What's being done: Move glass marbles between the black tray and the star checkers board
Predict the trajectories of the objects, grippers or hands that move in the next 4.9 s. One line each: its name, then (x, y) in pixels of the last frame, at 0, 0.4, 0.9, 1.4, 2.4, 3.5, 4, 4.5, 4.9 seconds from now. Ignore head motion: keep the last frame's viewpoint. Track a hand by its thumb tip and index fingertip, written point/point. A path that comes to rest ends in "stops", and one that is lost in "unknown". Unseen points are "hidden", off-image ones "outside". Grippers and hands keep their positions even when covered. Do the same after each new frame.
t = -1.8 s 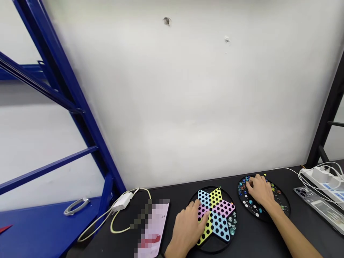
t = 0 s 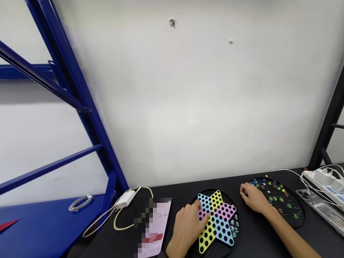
round black marble tray: (275, 202) (275, 202) (276, 201) (258, 201) stops
right hand: (244, 191)/(244, 194) (254, 177)/(253, 181) (254, 185)/(256, 192) (239, 188)/(236, 188) (237, 205)/(236, 210) (241, 217)/(239, 219) (241, 218)/(240, 220) (240, 213)/(241, 214) (249, 187)/(250, 191)

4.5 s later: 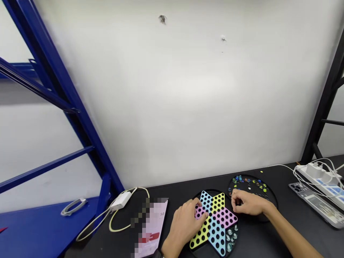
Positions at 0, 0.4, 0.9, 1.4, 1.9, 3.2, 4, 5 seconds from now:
star checkers board: (211, 215) (210, 215) (208, 210) stops
left hand: (203, 213)/(201, 208) (203, 213)/(197, 213) (204, 210)/(195, 221) stops
right hand: (236, 209)/(236, 210) (245, 184)/(246, 187) (224, 196)/(223, 195) (220, 195)/(220, 193) (218, 192)/(220, 197) (217, 189)/(221, 197) (240, 177)/(246, 189) (223, 197)/(223, 200)

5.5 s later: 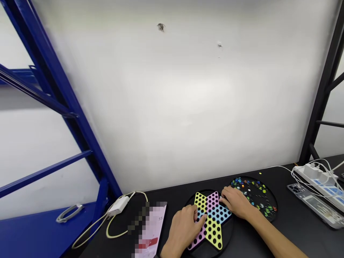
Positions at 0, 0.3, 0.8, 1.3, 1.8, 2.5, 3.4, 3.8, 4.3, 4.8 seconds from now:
star checkers board: (206, 214) (206, 214) (206, 211) (202, 207) stops
left hand: (202, 215)/(194, 222) (202, 216)/(194, 222) (202, 211)/(196, 216) (203, 210)/(201, 217) stops
right hand: (221, 196)/(223, 200) (236, 185)/(240, 191) (223, 203)/(228, 208) (214, 222)/(222, 218) (218, 210)/(222, 211) (246, 192)/(244, 188) (245, 179)/(245, 179) (242, 179)/(247, 187) (238, 192)/(239, 190) (239, 188)/(237, 183)

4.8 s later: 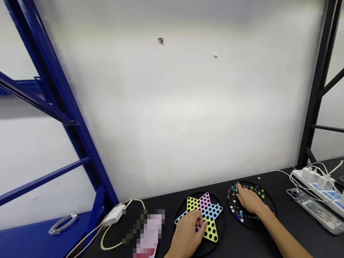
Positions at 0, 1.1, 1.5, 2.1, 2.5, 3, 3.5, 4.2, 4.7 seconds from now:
handful of clear glass marbles: hidden (255, 188) (258, 186) (263, 183) (267, 181) (268, 186) hidden hidden hidden
right hand: (238, 193)/(237, 189) (253, 174)/(249, 180) (247, 186)/(255, 197) (249, 192)/(249, 192) (258, 173)/(259, 182) (258, 175)/(263, 186) (267, 208)/(273, 208) (237, 180)/(243, 192) (207, 213)/(211, 222)

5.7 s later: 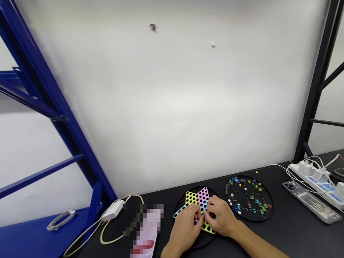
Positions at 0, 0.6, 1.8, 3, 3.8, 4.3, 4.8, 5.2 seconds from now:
handful of red glass marbles: hidden hidden hidden (238, 180) hidden hidden hidden (261, 176)
left hand: (200, 215)/(199, 221) (201, 215)/(199, 221) (220, 237)/(224, 211) (218, 239)/(223, 211) stops
right hand: (206, 212)/(210, 220) (209, 206)/(213, 215) (241, 196)/(245, 194) (235, 174)/(235, 182) (228, 186)/(228, 184) (231, 178)/(231, 182) (242, 179)/(243, 179) (256, 165)/(252, 171)

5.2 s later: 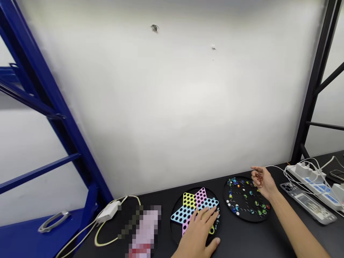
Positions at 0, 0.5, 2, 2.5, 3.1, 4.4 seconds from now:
handful of red glass marbles: (259, 177) hidden hidden (245, 184) (247, 187) hidden
right hand: (254, 166)/(250, 172) (266, 206)/(268, 208) (246, 183)/(248, 187) (241, 169)/(240, 176) (245, 176)/(240, 176) (204, 189)/(204, 193)

